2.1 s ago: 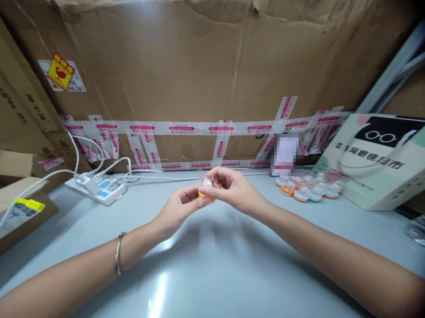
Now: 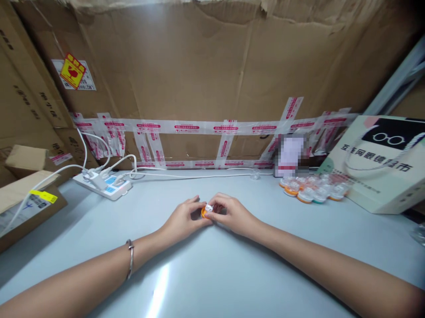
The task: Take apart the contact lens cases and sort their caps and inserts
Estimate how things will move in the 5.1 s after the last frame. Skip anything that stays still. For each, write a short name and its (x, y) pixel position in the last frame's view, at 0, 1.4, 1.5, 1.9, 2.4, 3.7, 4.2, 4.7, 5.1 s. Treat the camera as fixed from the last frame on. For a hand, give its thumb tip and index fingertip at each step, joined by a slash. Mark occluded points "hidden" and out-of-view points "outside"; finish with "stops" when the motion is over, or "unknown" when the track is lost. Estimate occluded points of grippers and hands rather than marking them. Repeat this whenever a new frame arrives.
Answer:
white lens basket insert: (209, 208) (205, 199) (206, 201) (204, 205) (206, 238) (216, 232) (209, 225) (236, 192) (231, 193)
left hand: (213, 221)/(215, 209) (204, 200)/(212, 198) (205, 201)/(212, 198) (205, 205)/(203, 198) (205, 211)/(208, 204) (208, 214)/(213, 212) (208, 215)/(209, 207) (201, 204)/(201, 197) (202, 203)/(202, 196)
right hand: (206, 214)/(208, 214) (206, 204)/(206, 220) (206, 204)/(206, 219) (207, 202)/(200, 204) (206, 207)/(202, 210) (210, 212)/(205, 214) (209, 207)/(207, 211) (233, 185)/(234, 185) (233, 181)/(234, 177)

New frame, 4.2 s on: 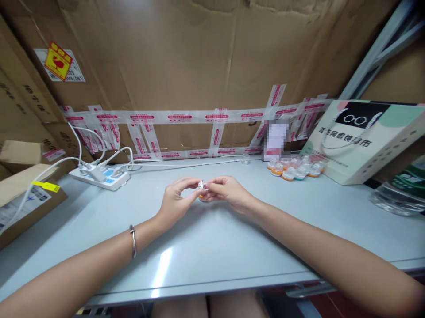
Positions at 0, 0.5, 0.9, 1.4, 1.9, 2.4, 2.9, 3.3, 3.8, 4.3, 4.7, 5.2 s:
white lens basket insert: (202, 185) (226, 170) (221, 171) stops
white lens basket insert: hidden (193, 178) (194, 179) (201, 184) (201, 186) (203, 190) (204, 190) (204, 190) (208, 196) (224, 175) stops
white plastic stem: hidden hidden hidden hidden hidden hidden hidden hidden (203, 189) (196, 184) (198, 185) (249, 171)
left hand: (203, 191)/(204, 185) (196, 184)/(196, 178) (197, 183)/(197, 178) (199, 187)/(199, 186) (197, 190)/(203, 184) (199, 193)/(203, 191) (200, 193)/(203, 192) (199, 193)/(204, 191) (200, 198)/(208, 194) (196, 189)/(200, 182) (198, 193)/(199, 186) (201, 197)/(202, 186)
right hand: (204, 186)/(202, 189) (225, 169)/(226, 169) (225, 166)/(225, 162) (200, 189)/(197, 186) (199, 189)/(199, 187) (202, 189)/(196, 190) (203, 192)/(196, 189) (203, 189)/(198, 188) (203, 189)/(204, 192) (225, 175)/(229, 177) (200, 187)/(201, 186) (245, 169)/(245, 168)

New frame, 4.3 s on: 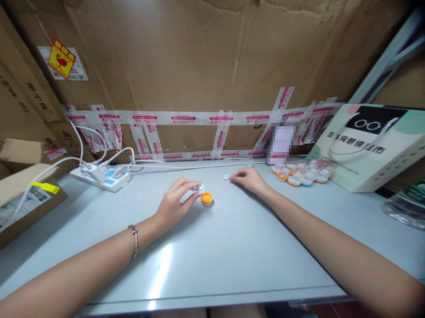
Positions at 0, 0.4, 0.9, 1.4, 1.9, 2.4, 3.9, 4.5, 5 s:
orange lens case lid: (207, 199) (207, 199) (207, 199) (207, 199) (206, 197) (207, 199) (197, 179) stops
white plastic stem: (200, 189) (201, 190) (254, 175) stops
left hand: (199, 194)/(203, 187) (201, 198)/(203, 191) (204, 202)/(205, 191) (201, 199)/(204, 192) (207, 209)/(204, 197) (209, 208)/(208, 200) (206, 217)/(208, 207) (207, 211)/(207, 201) (205, 209)/(204, 211)
right hand: (229, 178)/(232, 181) (204, 192)/(204, 190) (249, 173)/(249, 172) (251, 173)/(255, 175) (208, 203)/(208, 190) (205, 208)/(207, 202) (195, 182)/(196, 170) (211, 216)/(205, 200) (209, 215)/(206, 206)

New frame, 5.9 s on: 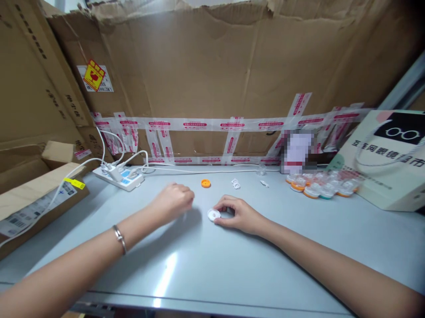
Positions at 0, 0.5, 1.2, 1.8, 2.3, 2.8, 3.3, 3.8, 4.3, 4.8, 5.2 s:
left hand: (189, 200)/(189, 203) (166, 197)/(169, 198) (214, 212)/(215, 218) (217, 212)/(211, 212) (157, 201)/(159, 201) (206, 212)/(204, 213) (212, 211)/(209, 214) (214, 210)/(209, 213) (145, 195)/(146, 197) (167, 192)/(170, 194) (213, 217)/(213, 208)

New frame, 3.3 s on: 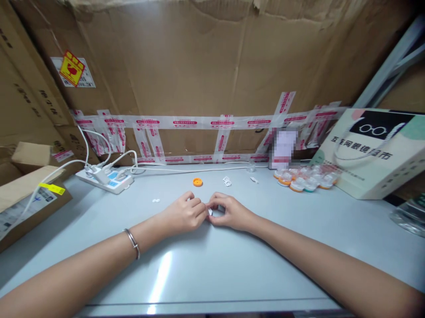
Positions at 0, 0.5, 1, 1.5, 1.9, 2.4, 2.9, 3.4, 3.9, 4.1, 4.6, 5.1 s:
white round disc: (210, 212) (210, 213) (205, 213) (205, 212) (206, 211) (202, 207) (171, 184) stops
small white wheel: hidden hidden hidden hidden hidden (205, 213) (205, 213) hidden hidden hidden (142, 179) (143, 185)
left hand: (204, 210)/(201, 214) (206, 210)/(202, 213) (135, 197)/(135, 200) (158, 194)/(160, 196) (205, 217)/(205, 208) (199, 210)/(202, 190) (172, 186)/(170, 176) (202, 218)/(210, 220) (158, 179)/(157, 180) (147, 184)/(148, 185) (146, 183)/(147, 184) (151, 172)/(148, 176)
right hand: (210, 218)/(207, 214) (210, 219)/(207, 216) (209, 220)/(204, 213) (208, 221)/(203, 210) (209, 221)/(203, 211) (211, 222)/(204, 193) (211, 220)/(206, 193) (216, 194)/(212, 186) (218, 194)/(214, 186) (218, 193)/(214, 186) (240, 170)/(237, 167) (281, 174)/(290, 174)

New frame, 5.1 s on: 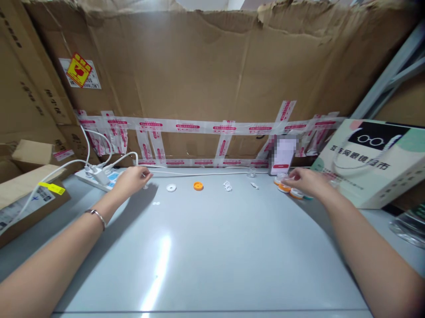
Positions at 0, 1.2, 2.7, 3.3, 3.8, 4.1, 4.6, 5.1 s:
orange lens case with insert: (296, 193) (203, 217) (203, 204) (201, 204) (203, 202) (204, 204) stops
clear plastic cap: hidden (208, 212) (203, 198) (203, 198) (204, 199) (204, 197) (204, 199) (213, 180)
left hand: (152, 175)/(149, 178) (212, 226)/(205, 218) (208, 211)/(206, 208) (208, 212)/(201, 192) (209, 212)/(201, 194) (206, 211)/(201, 194) (206, 212)/(202, 196) (209, 214)/(201, 196)
right hand: (281, 180)/(290, 180) (204, 225)/(206, 211) (200, 207)/(208, 203) (196, 208)/(203, 199) (198, 205)/(203, 197) (198, 205)/(200, 195) (200, 204)/(200, 200) (204, 187)/(206, 180)

